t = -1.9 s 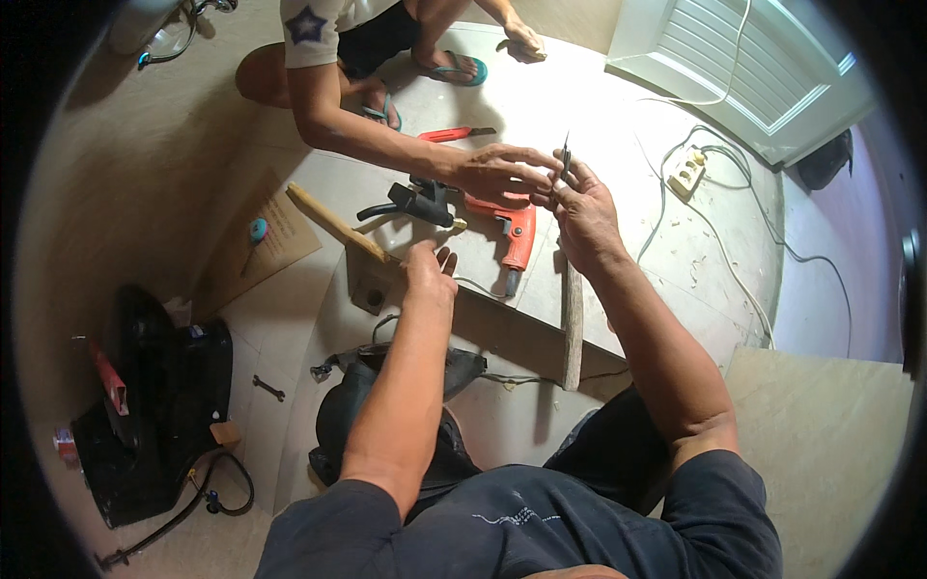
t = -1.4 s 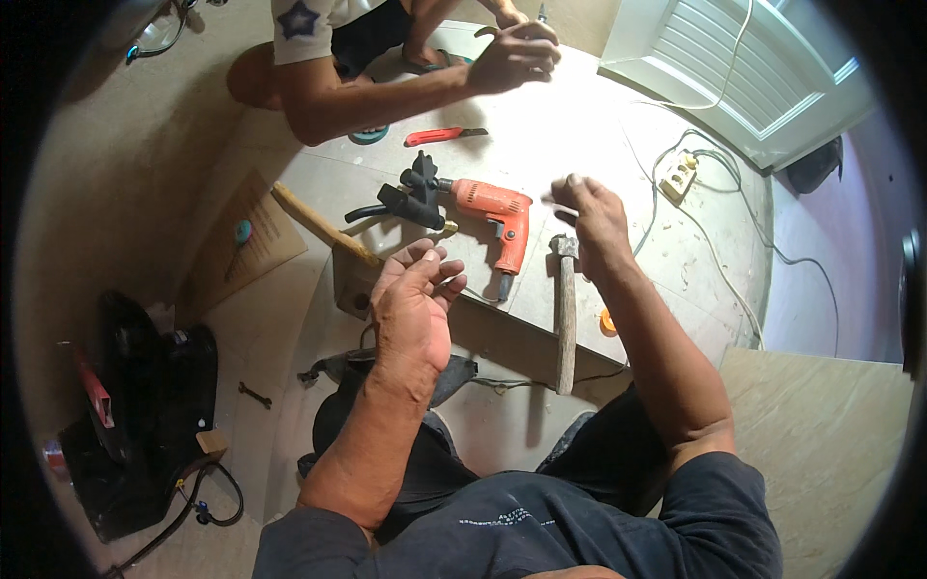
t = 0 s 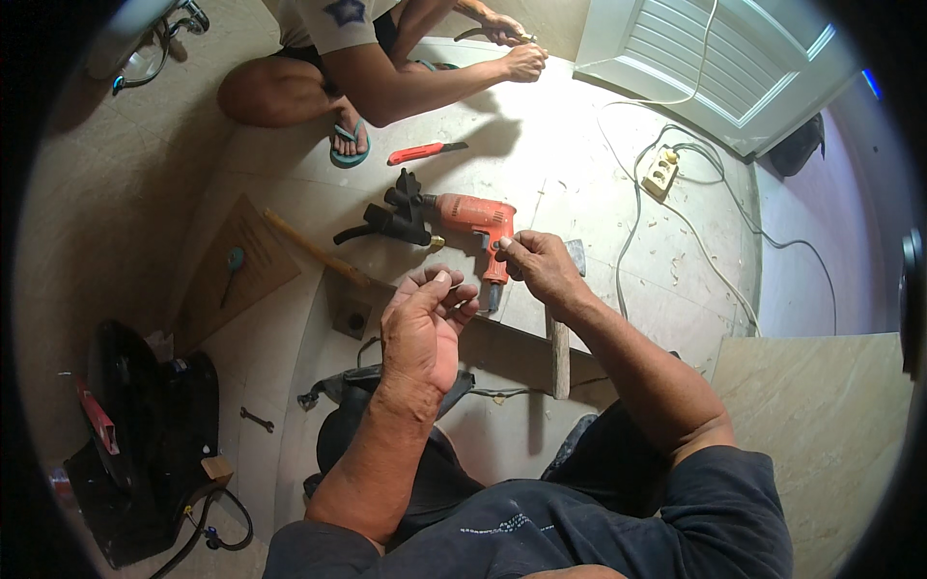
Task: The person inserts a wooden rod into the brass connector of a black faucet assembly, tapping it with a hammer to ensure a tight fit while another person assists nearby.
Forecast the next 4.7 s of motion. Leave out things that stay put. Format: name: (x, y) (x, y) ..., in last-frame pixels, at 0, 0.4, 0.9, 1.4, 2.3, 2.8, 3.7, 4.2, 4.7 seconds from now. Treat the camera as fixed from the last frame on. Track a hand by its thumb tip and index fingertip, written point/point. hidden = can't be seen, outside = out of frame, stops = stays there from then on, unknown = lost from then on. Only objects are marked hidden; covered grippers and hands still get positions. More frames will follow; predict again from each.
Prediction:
left hand: (439, 276)/(442, 267) (432, 277)/(437, 268) (441, 281)/(445, 270) (441, 278)/(447, 271) (559, 337)/(556, 360) (545, 323)/(545, 342) (539, 321)/(543, 343) stops
right hand: (501, 242)/(501, 263) (500, 243)/(501, 264) (498, 246)/(503, 271) (496, 254)/(499, 270) (502, 305)/(493, 286) (503, 308)/(503, 297) (496, 315)/(494, 304) stops

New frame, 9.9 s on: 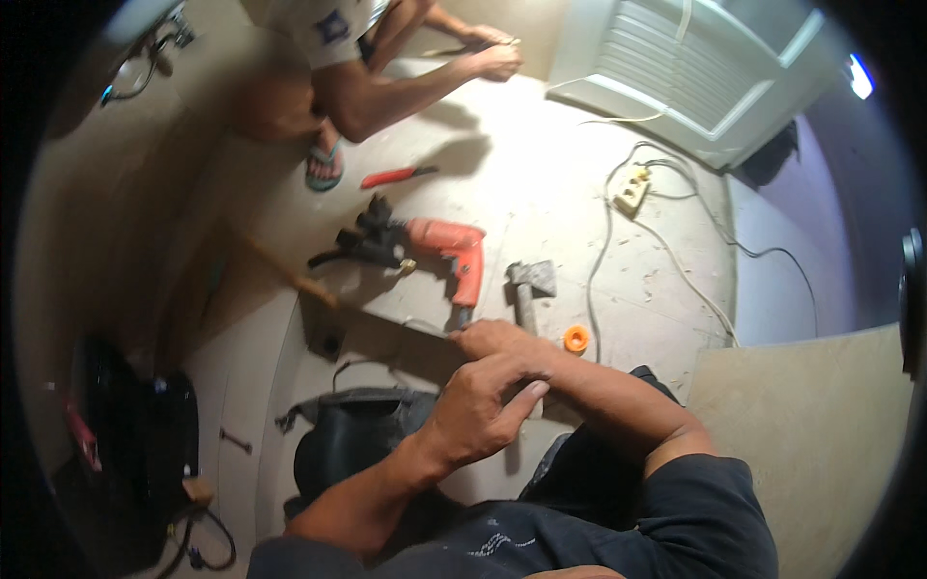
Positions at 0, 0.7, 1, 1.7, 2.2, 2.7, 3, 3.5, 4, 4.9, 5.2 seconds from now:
black faucet assembly with brass connector: (372, 245) (372, 245) (372, 245) (372, 245) (372, 245) (372, 245) (372, 245) (372, 245) (359, 248) (426, 286) (452, 271)
left hand: (533, 389)/(540, 375) (537, 394)/(528, 393) (547, 398)/(534, 392) (541, 399)/(534, 393) (540, 401)/(534, 396) (541, 404)/(534, 399) (540, 403)/(532, 400) (488, 365)/(477, 366) (409, 338)/(417, 348) (386, 268)/(374, 252) (428, 270)/(423, 253)
right hand: (465, 364)/(465, 352) (462, 363)/(453, 351) (469, 364)/(461, 354) (467, 368)/(462, 355) (465, 369)/(461, 357) (464, 368)/(461, 357) (464, 362)/(461, 352) (377, 281)/(384, 235) (372, 272)/(375, 242) (491, 306)/(454, 275) (504, 305)/(494, 267)

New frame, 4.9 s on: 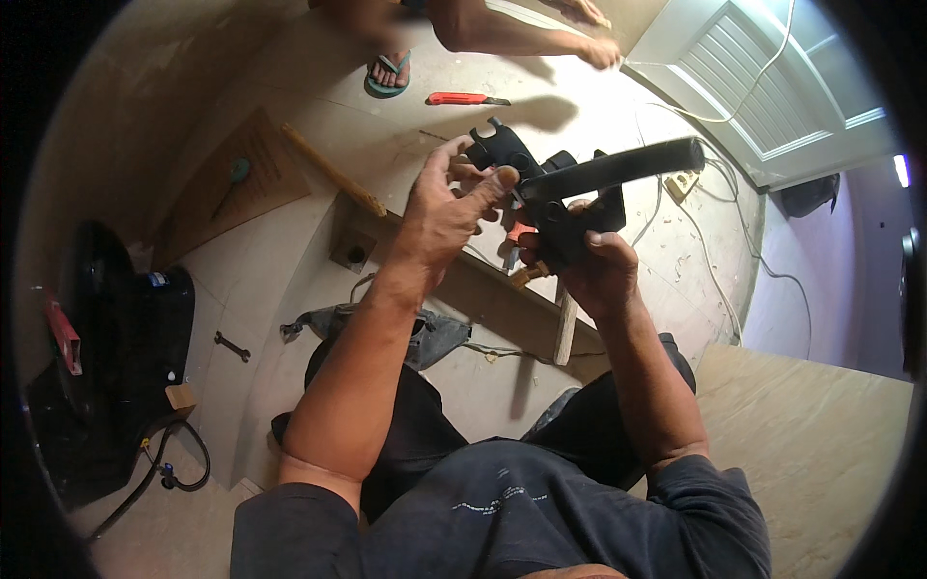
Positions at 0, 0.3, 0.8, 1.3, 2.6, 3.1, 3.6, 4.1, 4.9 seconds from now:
black faucet assembly with brass connector: (547, 195) (562, 191) (582, 190) (582, 186) (570, 193) (562, 212) (560, 213) (570, 199) (541, 188)
left hand: (509, 166)/(479, 150) (534, 184)/(525, 167) (539, 188)/(537, 184) (535, 188)/(547, 182) (533, 157)/(527, 189) (527, 167)/(528, 181) (510, 176)/(510, 182) (516, 155)/(522, 162) (515, 166)/(491, 166)
right hand: (599, 235)/(566, 195) (591, 240)/(588, 203) (602, 236)/(595, 199) (602, 235)/(596, 199) (595, 236)/(591, 207) (596, 236)/(585, 204) (591, 217)/(582, 187) (580, 228)/(593, 192) (565, 227)/(589, 207)

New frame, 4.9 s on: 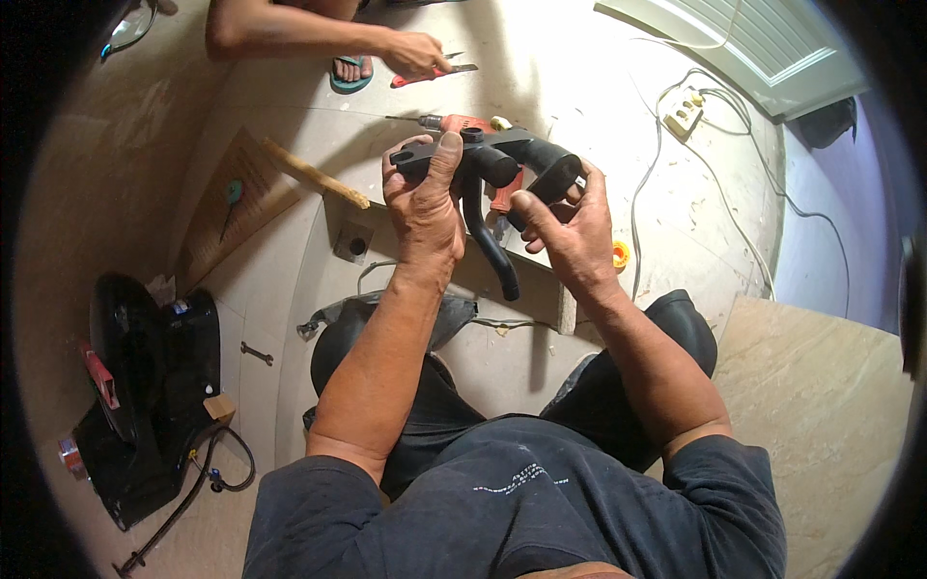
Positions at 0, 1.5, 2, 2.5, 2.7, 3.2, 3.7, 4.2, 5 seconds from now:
black faucet assembly with brass connector: (478, 156) (485, 190) (466, 183) (374, 174) (322, 193) (322, 256) (329, 272) (328, 283) (341, 238)
whittled wooden rod: hidden (618, 106) (618, 106) (612, 119) (560, 173) (467, 355) (450, 395) (451, 399) (466, 341)
left hand: (450, 139)/(432, 143) (418, 130)/(449, 133) (453, 160)/(475, 174) (375, 155)/(388, 161) (335, 187)/(348, 171) (345, 277)/(317, 241) (351, 292)/(323, 256) (351, 294)/(319, 257) (354, 254)/(325, 234)
right hand: (523, 192)/(558, 163) (537, 190)/(516, 177) (477, 235)/(491, 197) (577, 160)/(566, 131) (548, 198)/(555, 148) (463, 359)/(454, 307) (443, 395)/(436, 373) (442, 396)/(432, 375) (456, 341)/(449, 319)

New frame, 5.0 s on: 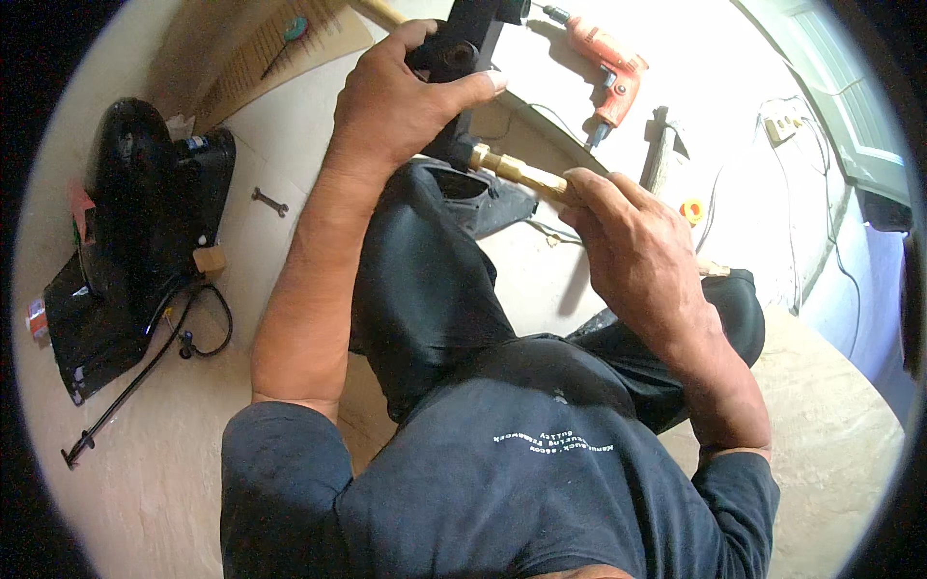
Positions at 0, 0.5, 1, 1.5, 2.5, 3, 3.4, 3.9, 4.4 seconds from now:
black faucet assembly with brass connector: (463, 64) (393, 108) (343, 210) (332, 201) (327, 190) (333, 179) (330, 182) (343, 177) (335, 186)
whittled wooden rod: (608, 211) (596, 232) (543, 218) (539, 218) (541, 207) (536, 196) (547, 199) (546, 209) (626, 196)
left hand: (476, 84)/(441, 55) (396, 133)/(392, 77) (407, 282)/(301, 160) (418, 287)/(403, 231) (427, 252)/(422, 220) (434, 244)/(425, 216) (428, 242)/(426, 215) (442, 243)/(433, 225) (441, 245)/(434, 222)
right hand: (576, 213)/(576, 187) (548, 246)/(556, 223) (525, 240)/(515, 217) (515, 247)/(497, 210) (512, 235)/(503, 215) (500, 233)/(490, 195) (501, 223)/(504, 217) (486, 237)/(501, 225) (549, 225)/(548, 215)

